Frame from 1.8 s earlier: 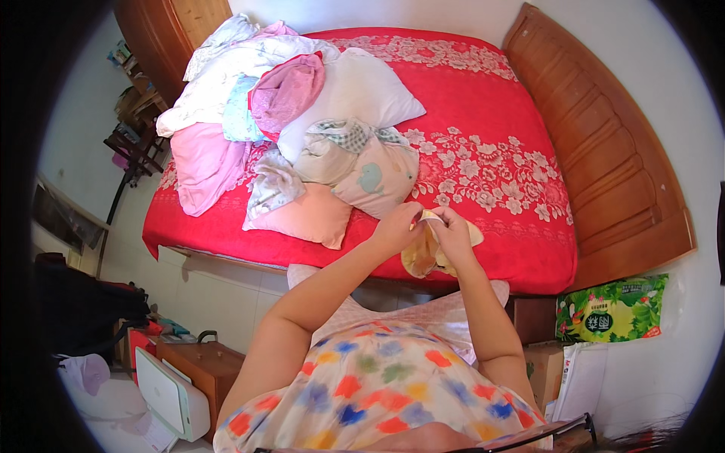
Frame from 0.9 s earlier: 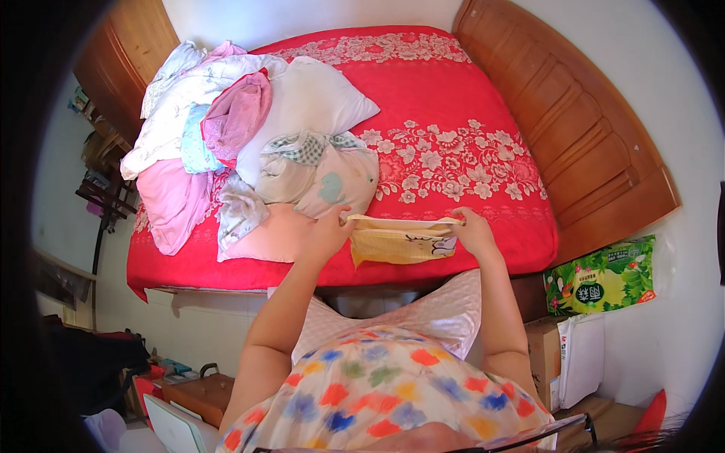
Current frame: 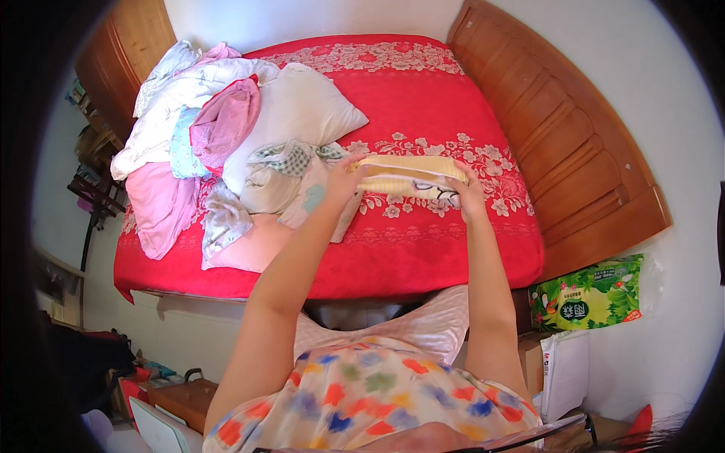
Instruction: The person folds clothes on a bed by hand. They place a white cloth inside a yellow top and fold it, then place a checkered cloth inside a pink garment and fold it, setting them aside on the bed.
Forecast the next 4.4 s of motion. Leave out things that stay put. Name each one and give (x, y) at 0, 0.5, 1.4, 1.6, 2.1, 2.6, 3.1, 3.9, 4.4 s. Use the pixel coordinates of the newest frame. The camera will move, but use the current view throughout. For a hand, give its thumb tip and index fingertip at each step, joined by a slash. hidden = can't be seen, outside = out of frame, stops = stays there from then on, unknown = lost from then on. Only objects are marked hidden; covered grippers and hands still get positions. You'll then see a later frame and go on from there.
yellow cartoon pillowcase: (410, 178) (394, 226) (385, 217) stops
small pale whale-print pillow: (317, 197) (317, 197) (316, 197) (318, 228) (322, 240) (346, 243) (391, 267) (377, 259) (394, 260)
left hand: (370, 167)/(366, 158) (358, 258)/(349, 237) (299, 219)/(295, 214) (320, 256)/(319, 251) (322, 264)/(313, 257) (347, 264)/(346, 248) (362, 276)/(356, 265) (371, 275)/(371, 266) (375, 258)/(376, 244)
right hand: (448, 179)/(454, 163) (425, 251)/(441, 231) (392, 272)/(400, 253) (384, 271)/(391, 257) (371, 246)/(377, 237) (386, 235)/(385, 227) (431, 258)/(440, 247) (375, 292)/(379, 264) (403, 253)/(407, 241)

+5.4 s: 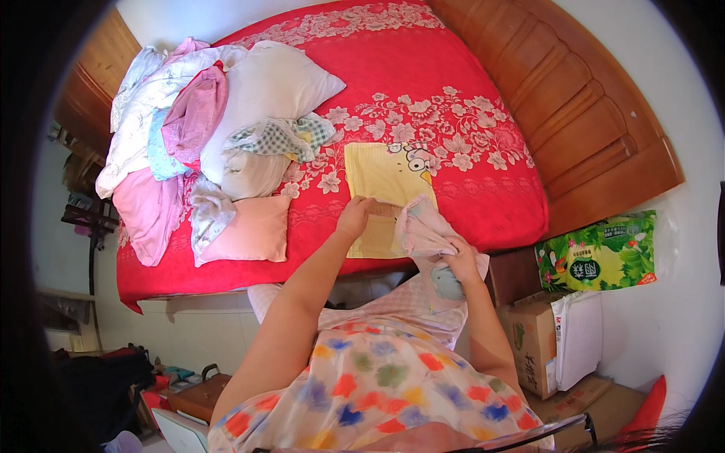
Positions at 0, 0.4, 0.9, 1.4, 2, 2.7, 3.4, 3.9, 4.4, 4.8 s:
yellow cartoon pillowcase: (386, 190) (394, 185) (393, 198) (405, 209) (406, 198) (402, 195) (370, 181) (362, 184) (359, 196) (361, 200)
small pale whale-print pillow: (437, 247) (419, 253) (432, 259) (430, 256) (415, 249) (392, 246) (389, 229) (386, 230) (401, 234) (404, 237)
left hand: (365, 212)/(370, 199) (382, 215)/(388, 196) (397, 240)/(413, 222) (389, 246)/(391, 232) (390, 235)/(382, 223) (368, 210)/(365, 205) (371, 230)/(368, 224) (359, 200)/(359, 191) (390, 220)/(391, 215) (386, 233)/(386, 225)
right hand: (443, 254)/(442, 241) (425, 256)/(420, 247) (427, 240)/(428, 229) (432, 236)/(433, 227) (436, 229)/(438, 219) (394, 231)/(406, 219) (385, 202)/(397, 191) (369, 236)/(368, 213) (370, 244)/(370, 227) (377, 255)/(383, 235)

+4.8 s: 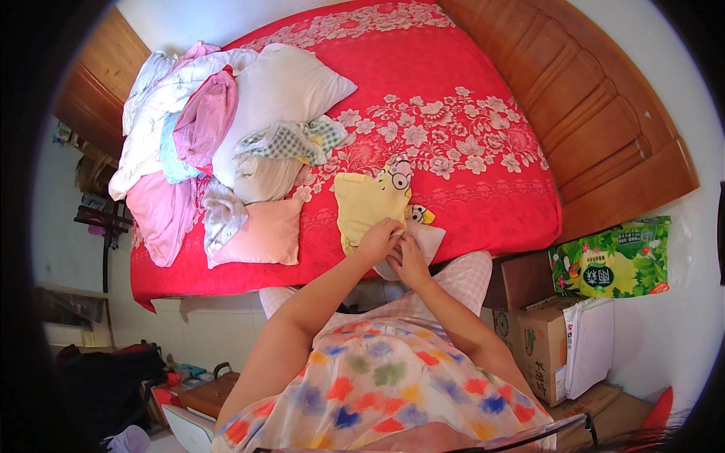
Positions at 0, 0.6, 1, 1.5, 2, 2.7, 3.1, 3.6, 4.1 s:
yellow cartoon pillowcase: (374, 204) (373, 207) (373, 207) (374, 204) (381, 172) (398, 191) (400, 188) (395, 198) (392, 198)
small pale whale-print pillow: (417, 241) (400, 245) (395, 242) (402, 240) (404, 212) (405, 226) (404, 227) (409, 218) (400, 219)
left hand: (399, 237)/(399, 230) (386, 268)/(382, 266) (394, 250)/(395, 246) (364, 247)/(350, 231) (375, 237)/(374, 230) (377, 239)/(372, 224) (387, 216)/(388, 208) (400, 234)/(407, 217) (393, 229)/(390, 211)
right hand: (390, 259)/(395, 240) (415, 245)/(429, 221) (395, 263)/(409, 232) (411, 241)/(416, 222) (415, 217)/(419, 203) (399, 233)/(422, 213) (396, 244)/(415, 218) (406, 240)/(403, 230) (425, 218)/(422, 215)

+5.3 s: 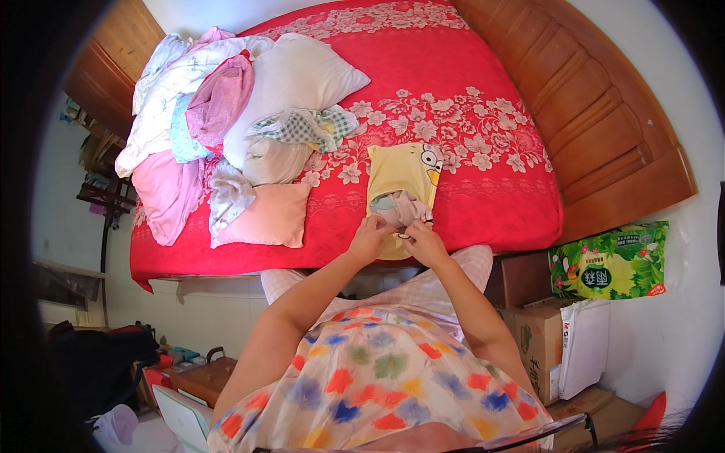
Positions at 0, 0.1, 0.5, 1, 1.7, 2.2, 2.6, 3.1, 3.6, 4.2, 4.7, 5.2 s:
yellow cartoon pillowcase: (402, 188) (401, 188) (402, 192) (408, 205) (411, 206) (408, 201) stops
small pale whale-print pillow: (399, 210) (398, 208) (401, 209) (413, 222) (415, 225) (420, 219) (412, 214) (421, 216) stops
left hand: (382, 237)/(390, 230) (382, 236)/(390, 229) (371, 228)/(377, 221) (387, 245)/(394, 242) (385, 239)/(388, 226) (390, 232)/(390, 233) (391, 232)/(391, 232) (390, 233)/(389, 233) (393, 233)/(391, 233) (388, 231)/(384, 232) stops
right hand: (407, 242)/(409, 237) (406, 241)/(409, 236) (426, 236)/(431, 228) (449, 229)/(443, 218) (441, 228)/(440, 225) (412, 250)/(418, 241) (417, 223)/(420, 216) (396, 234)/(394, 228) (398, 234)/(399, 231) (393, 239)/(394, 236) (398, 233)/(400, 228) (396, 232)/(399, 232)

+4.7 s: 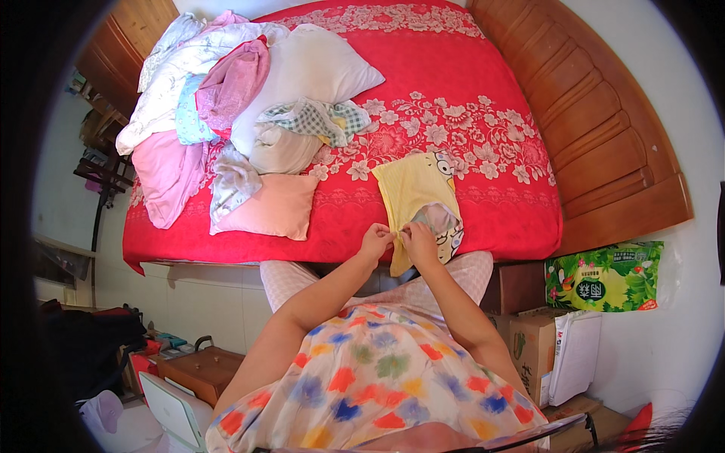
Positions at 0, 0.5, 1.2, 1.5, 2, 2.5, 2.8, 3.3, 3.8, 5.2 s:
yellow cartoon pillowcase: (417, 200) (417, 201) (415, 210) (412, 211) (414, 204) (392, 205) (389, 220) (382, 216) (398, 202) (450, 162)
left hand: (394, 233)/(389, 230) (393, 233)/(387, 228) (381, 228)/(378, 221) (369, 237)/(366, 231) (372, 227)/(371, 220) (350, 223)/(349, 217) (338, 227)/(334, 220) (358, 212)/(356, 210) (367, 198)/(354, 190) (439, 154)/(435, 136)
right hand: (404, 233)/(407, 228) (402, 232)/(405, 232) (459, 217)/(460, 219) (459, 224)/(460, 227) (442, 194)/(434, 189) (355, 226)/(350, 209) (405, 187)/(409, 184) (398, 183)/(401, 169) (434, 192)/(445, 185) (475, 165)/(482, 147)

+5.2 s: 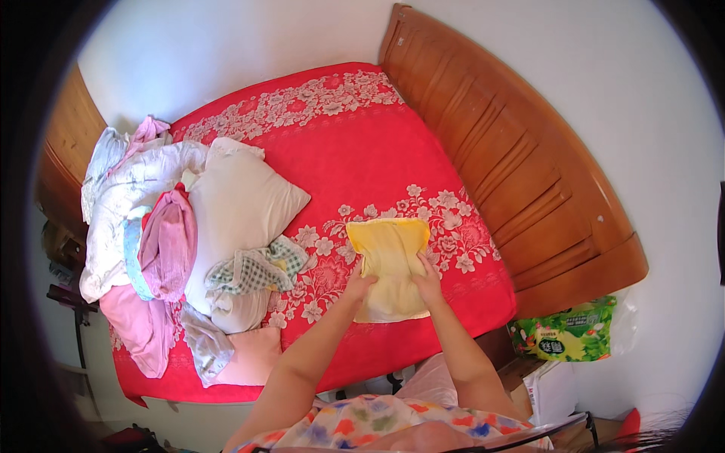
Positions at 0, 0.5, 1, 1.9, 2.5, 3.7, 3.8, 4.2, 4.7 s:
yellow cartoon pillowcase: (391, 270) (423, 224) (420, 208) (410, 133) stops
peach pillow: (252, 356) (252, 356) (252, 356) (252, 356) (252, 356) (252, 356) (252, 356) (307, 360) (371, 333)
grey-white patterned pillowcase: (206, 344) (206, 344) (206, 344) (206, 344) (206, 344) (199, 332) (200, 334) (250, 359) (310, 330)
left hand: (378, 278)/(370, 256) (418, 229)/(402, 211) (412, 210)/(401, 197) (402, 167)/(395, 161) (361, 248)/(363, 240) (240, 344)/(231, 344) (238, 343)/(231, 347) (287, 354)/(282, 355) (303, 330)/(296, 327)
right hand: (414, 278)/(418, 254) (456, 223)/(454, 200) (444, 195)/(441, 179) (405, 160)/(407, 144) (367, 225)/(360, 207) (290, 345)/(282, 325) (289, 347)/(284, 327) (315, 351)/(315, 342) (418, 304)/(424, 297)

